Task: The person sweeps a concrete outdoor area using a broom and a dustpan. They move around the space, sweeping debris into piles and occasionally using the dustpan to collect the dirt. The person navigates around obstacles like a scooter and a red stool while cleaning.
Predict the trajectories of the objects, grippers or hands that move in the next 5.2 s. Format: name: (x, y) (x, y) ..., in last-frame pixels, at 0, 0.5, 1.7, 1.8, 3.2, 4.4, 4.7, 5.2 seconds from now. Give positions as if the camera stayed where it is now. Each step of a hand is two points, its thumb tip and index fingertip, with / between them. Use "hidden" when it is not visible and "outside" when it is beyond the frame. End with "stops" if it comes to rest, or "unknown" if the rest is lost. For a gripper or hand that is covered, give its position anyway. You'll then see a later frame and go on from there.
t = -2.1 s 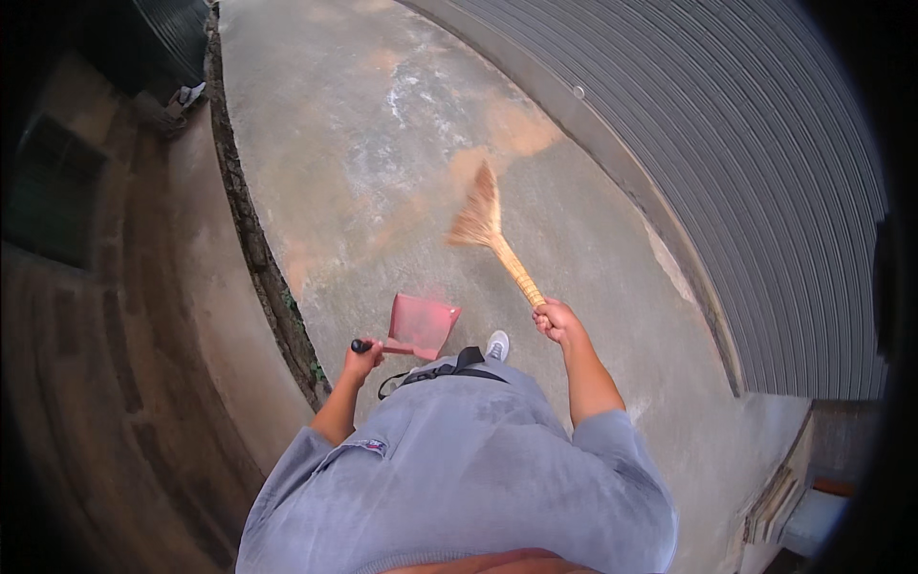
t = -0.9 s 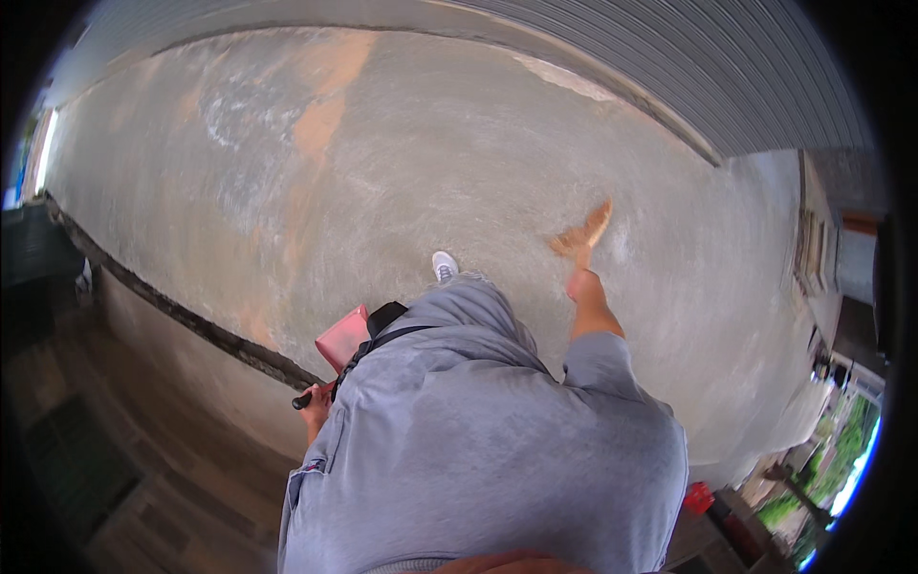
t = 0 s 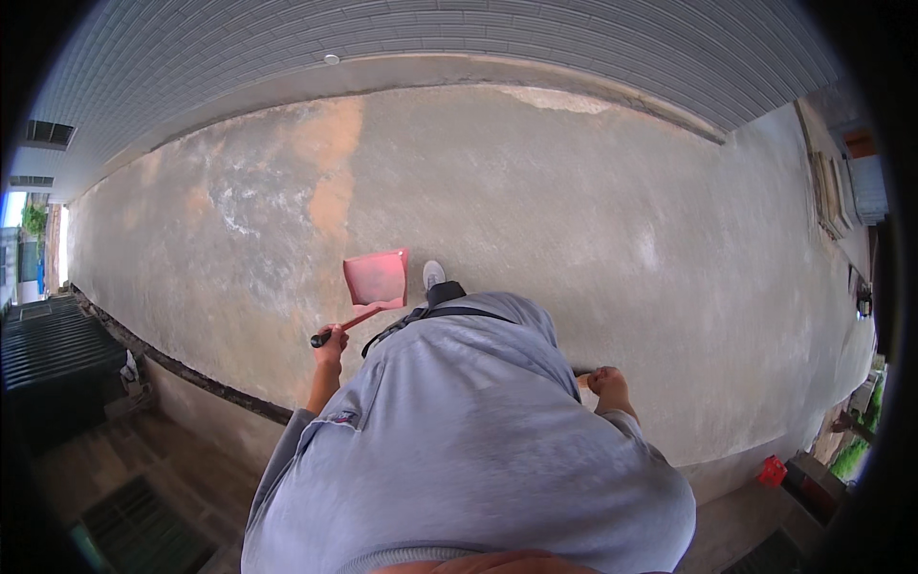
straw hand broom: (582, 380) (590, 271) (615, 401) (610, 406) (725, 227) (761, 356) (791, 290) (805, 221)
pink long-handled dustpan: (376, 281) (380, 264) (561, 168) (578, 167) (647, 155) (771, 207) (763, 201) (765, 191)
left hand: (340, 326)/(338, 328) (331, 282)/(331, 288) (524, 140)/(522, 140) (544, 139)/(542, 138) (642, 130)/(634, 127) (760, 197)/(758, 194) (758, 185)/(755, 182) (760, 177)/(757, 176)
right hand: (602, 371)/(603, 374) (550, 269)/(547, 273) (580, 410)/(579, 410) (580, 410)/(579, 410) (711, 250)/(713, 252) (758, 353)/(758, 355) (780, 293)/(783, 295) (799, 253)/(799, 253)

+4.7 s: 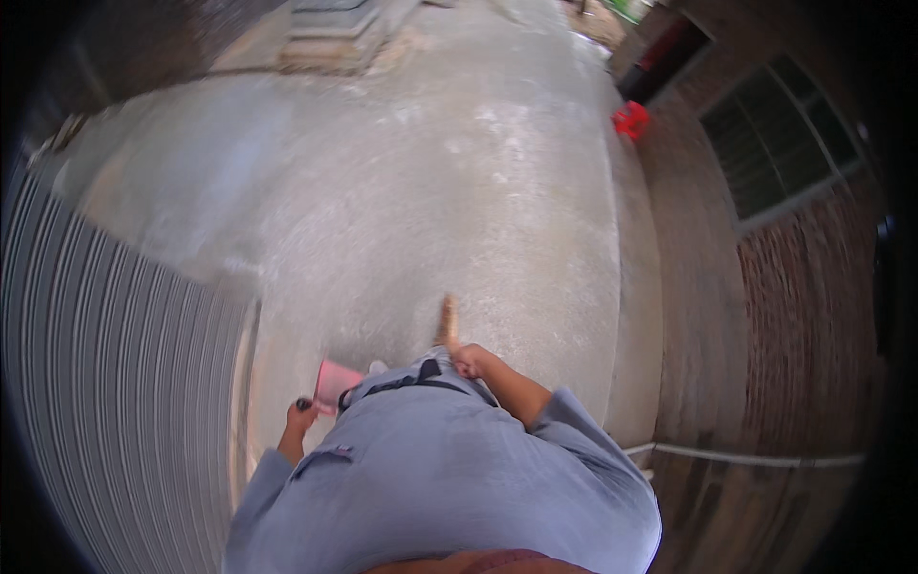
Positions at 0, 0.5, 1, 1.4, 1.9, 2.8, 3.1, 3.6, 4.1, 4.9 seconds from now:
straw hand broom: (449, 327) (352, 282) (463, 244) (566, 253) (577, 302) (449, 118) (429, 101) (525, 114) (595, 158) (474, 51)
pink long-handled dustpan: (336, 387) (321, 383) (343, 341) (377, 276) (399, 197) (390, 153) (403, 143) (422, 121) (440, 83) (437, 52)
left hand: (318, 406)/(315, 408) (310, 419)/(309, 420) (320, 372)/(318, 372) (332, 294)/(330, 296) (364, 207)/(361, 209) (371, 171)/(368, 171) (388, 147)/(386, 150) (400, 111)/(395, 114) (413, 72)/(411, 73) (429, 56)/(428, 56)
right hand: (452, 359)/(455, 360) (398, 309)/(398, 307) (496, 270)/(498, 271) (572, 284)/(571, 284) (586, 306)/(585, 311) (472, 138)/(474, 141) (458, 116)/(461, 116) (547, 137)/(547, 137) (587, 161)/(588, 161) (495, 62)/(495, 65)

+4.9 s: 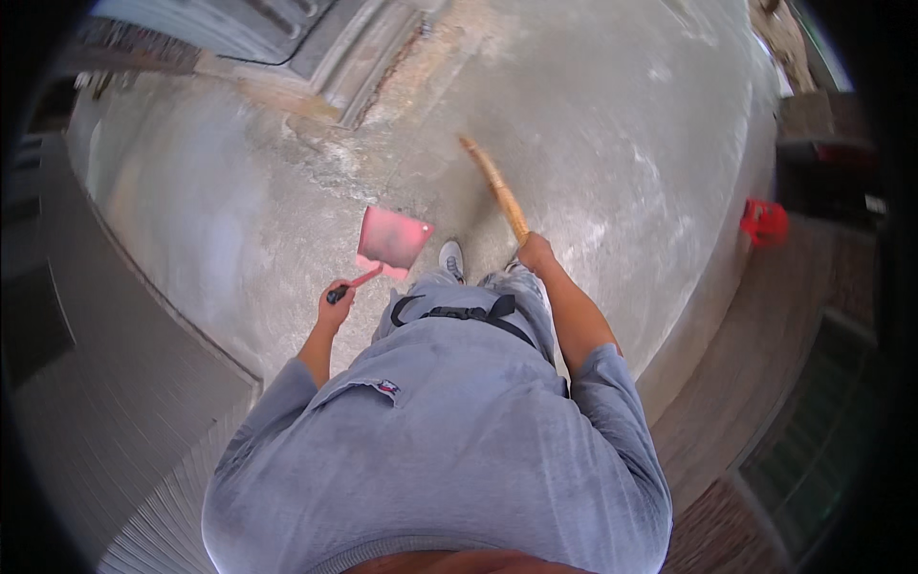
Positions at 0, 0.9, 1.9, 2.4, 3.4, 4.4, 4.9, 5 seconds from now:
straw hand broom: (501, 191) (513, 62) (350, 164) (376, 155) (672, 196) outside outside outside
pink long-handled dustpan: (392, 240) (390, 239) (377, 286) (392, 270) (509, 30) outside outside outside
left hand: (354, 291)/(353, 288) (374, 309)/(373, 307) (385, 337)/(387, 341) (374, 319)/(373, 320) (448, 26)/(442, 29) outside/(444, 1) (451, 2)/(448, 1) outside
right hand: (524, 248)/(526, 246) (560, 70)/(563, 69) (383, 186)/(386, 185) (417, 153)/(417, 152) (668, 233)/(665, 235) (602, 29)/(601, 30) outside outside

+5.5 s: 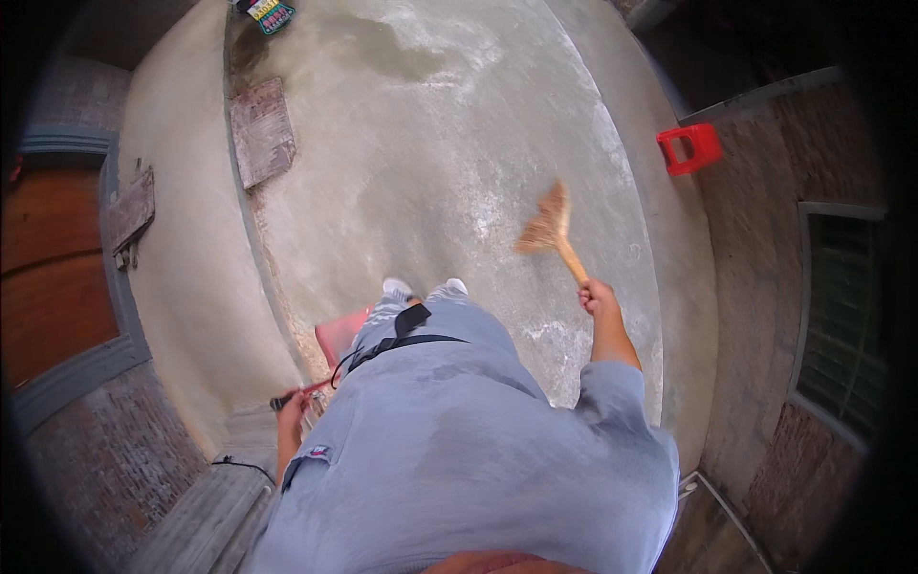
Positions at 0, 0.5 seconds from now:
straw hand broom: (558, 237) (609, 230)
pink long-handled dustpan: (341, 339) (331, 193)
left hand: (301, 393)/(299, 389) (292, 242)/(291, 238)
right hand: (582, 282)/(582, 282) (594, 242)/(593, 240)

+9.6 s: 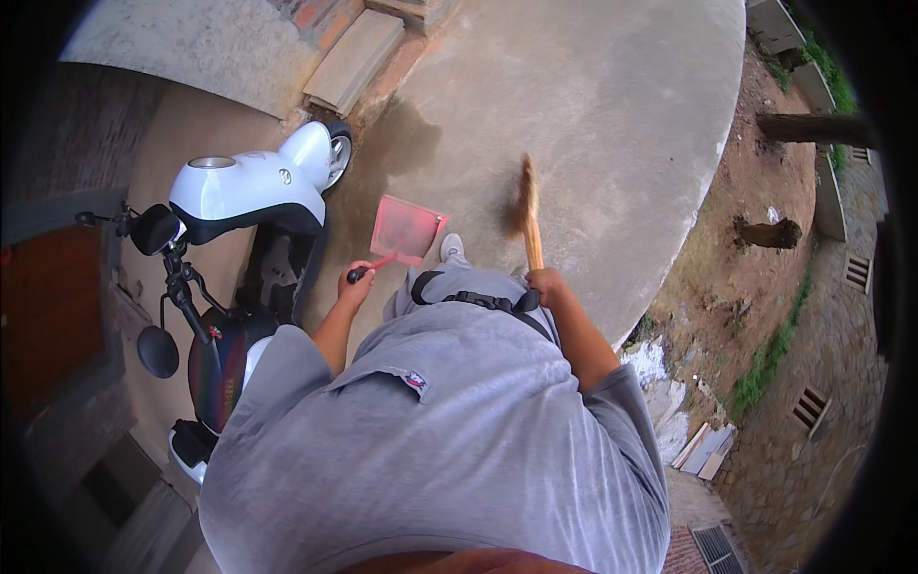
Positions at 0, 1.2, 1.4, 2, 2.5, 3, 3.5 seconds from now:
straw hand broom: (529, 215) (677, 170) (702, 199) (684, 107) (728, 137) (764, 213) (717, 178)
pink long-handled dustpan: (406, 231) (509, 131) (554, 87) (601, 31) (604, 62) (633, 76) (661, 16)
left hand: (373, 273)/(371, 271) (464, 138)/(462, 134) (505, 82)/(504, 78) (567, 14)/(564, 14) (578, 45)/(573, 44) (607, 35)/(605, 40) outside
right hand: (528, 276)/(530, 280) (671, 205)/(671, 205) (681, 210)/(680, 212) (688, 147)/(686, 144) (733, 169)/(732, 172) (738, 215)/(736, 217) (725, 182)/(728, 181)

